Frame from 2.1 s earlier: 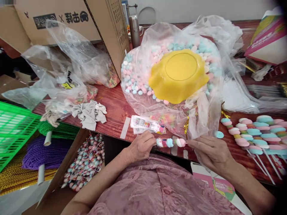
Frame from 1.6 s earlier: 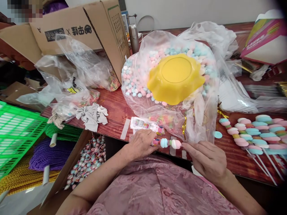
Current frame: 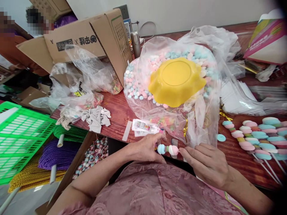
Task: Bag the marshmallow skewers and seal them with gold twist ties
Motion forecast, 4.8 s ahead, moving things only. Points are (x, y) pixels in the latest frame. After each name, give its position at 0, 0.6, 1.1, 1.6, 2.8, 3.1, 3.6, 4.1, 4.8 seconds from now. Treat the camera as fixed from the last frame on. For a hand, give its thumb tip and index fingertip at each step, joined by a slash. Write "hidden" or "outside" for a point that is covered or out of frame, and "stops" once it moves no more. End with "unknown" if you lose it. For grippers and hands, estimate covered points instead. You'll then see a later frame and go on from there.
marshmallow skewer: (165, 149) (169, 140) (166, 141) (165, 142) (156, 144) (153, 145) (149, 142) (152, 144) (161, 157)
printed clear candy bag: (156, 146) (159, 136) (155, 137) (154, 140) (154, 143) (155, 144) (153, 141) (158, 144) (161, 157)
left hand: (166, 164)/(167, 144) (157, 150)/(164, 123) (146, 136)/(150, 136) (156, 149)/(155, 143) (151, 143)/(152, 140) (153, 146)/(154, 142) (159, 145)/(157, 141) (161, 147)/(162, 146) (166, 141)/(164, 152)
right hand: (192, 156)/(180, 154) (189, 149)/(182, 145) (189, 151)/(179, 144) (190, 152)/(180, 149) (176, 153)/(170, 151) (169, 151)/(166, 152) (169, 141)/(162, 142) (176, 142)/(168, 144) (171, 145)/(169, 143)

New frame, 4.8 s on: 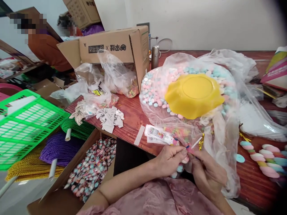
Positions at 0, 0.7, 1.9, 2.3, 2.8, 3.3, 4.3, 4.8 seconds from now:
marshmallow skewer: (180, 167) (166, 166) (159, 150) (174, 149) (175, 149) (171, 154) (164, 172) (166, 154)
printed clear candy bag: (180, 167) (165, 167) (159, 150) (176, 146) (176, 146) (172, 153) (164, 172) (166, 155)
gold twist tie: hidden hidden hidden (190, 145) (185, 147) (181, 148) (184, 182) (180, 169)
left hand: (190, 152)/(185, 163) (191, 166)/(177, 168) (169, 140)/(165, 143) (183, 146)/(182, 153) (179, 146)/(180, 155) (181, 146)/(177, 155) (187, 191)/(182, 187) (183, 151)/(187, 146)
right hand: (191, 156)/(189, 154) (194, 164)/(182, 155) (239, 151)/(230, 151) (202, 152)/(196, 146) (182, 148)/(178, 142) (183, 151)/(190, 146) (193, 188)/(179, 185) (196, 140)/(193, 144)

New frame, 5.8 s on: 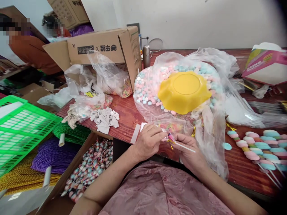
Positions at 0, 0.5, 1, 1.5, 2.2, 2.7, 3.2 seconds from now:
marshmallow skewer: (164, 136) (107, 152) hidden hidden hidden hidden hidden
printed clear candy bag: (165, 136) (107, 152) hidden hidden hidden hidden hidden
gold twist tie: (171, 145) (114, 152) hidden hidden hidden hidden hidden
printed clear candy bag: hidden hidden (159, 132) (162, 143) (162, 141) (162, 140) (160, 139)
stack of printed candy bags: (146, 127) (146, 127) (156, 132) (159, 134) (164, 138) (161, 138) (160, 139)
left hand: (163, 138)/(168, 137) (107, 150)/(111, 149) (155, 139)/(160, 135) (154, 139)/(159, 144) (160, 147)/(161, 141) (161, 145)/(164, 138) (159, 139)/(163, 138)
right hand: (169, 142)/(173, 147) (153, 143)/(151, 144) (179, 132)/(173, 132) (184, 134)/(179, 133) (222, 156)/(216, 147) (228, 162)/(222, 154) (276, 179)/(269, 170)

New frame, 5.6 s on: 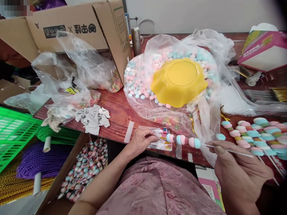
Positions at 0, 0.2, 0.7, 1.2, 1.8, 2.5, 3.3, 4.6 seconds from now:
marshmallow skewer: (183, 140) (181, 142) (173, 139) (173, 139) (179, 150) (161, 145) (165, 145) (156, 148)
printed clear candy bag: (158, 137) (157, 138) (160, 138) (164, 141) (167, 149) (162, 144) (165, 144) (162, 145)
left hand: (158, 137)/(156, 139) (159, 138)/(157, 141) (166, 150)/(165, 133) (176, 155)/(169, 139) (181, 177)/(168, 158) (175, 155)/(170, 150) (171, 131)/(164, 122) (160, 146)/(159, 153)
right hand: (212, 145)/(215, 143) (203, 148)/(205, 145) (202, 142)/(203, 140) (203, 136)/(204, 136) (211, 148)/(211, 148) (167, 142)/(167, 148) (169, 137)/(170, 140) (173, 146)/(164, 142)

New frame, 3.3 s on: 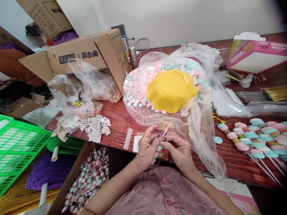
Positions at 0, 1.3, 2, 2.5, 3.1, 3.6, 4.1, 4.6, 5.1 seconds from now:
marshmallow skewer: (157, 150) (152, 154) (155, 152) (153, 154) (161, 146) (157, 143) (161, 145) (149, 169) (156, 157)
printed clear candy bag: (157, 149) (157, 150) (157, 150) (154, 153) (162, 146) (159, 143) (161, 145) (149, 169) (156, 157)
gold twist tie: hidden hidden hidden hidden (165, 140) (161, 139) (167, 142) (168, 163) (162, 161)
left hand: (162, 135)/(158, 127) (155, 151)/(155, 159) (164, 144)/(161, 151) (163, 140)/(162, 143) (166, 137)/(166, 145) (161, 137)/(159, 146) (167, 140)/(163, 150) (173, 178)/(164, 177) (157, 168)/(155, 163)
right hand: (161, 141)/(162, 145) (167, 151)/(158, 147) (191, 139)/(191, 142) (196, 142)/(191, 141) (176, 143)/(165, 139) (166, 140)/(164, 125) (168, 144)/(168, 147) (179, 172)/(163, 168) (168, 162)/(164, 163)

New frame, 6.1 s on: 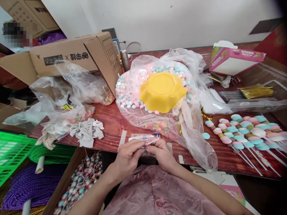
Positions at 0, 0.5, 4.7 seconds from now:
printed clear candy bag: hidden (150, 143) (144, 143)
left hand: (145, 148)/(151, 146) (123, 160)/(129, 153) (147, 146)/(145, 148)
right hand: (144, 147)/(144, 152) (172, 160)/(167, 160) unknown

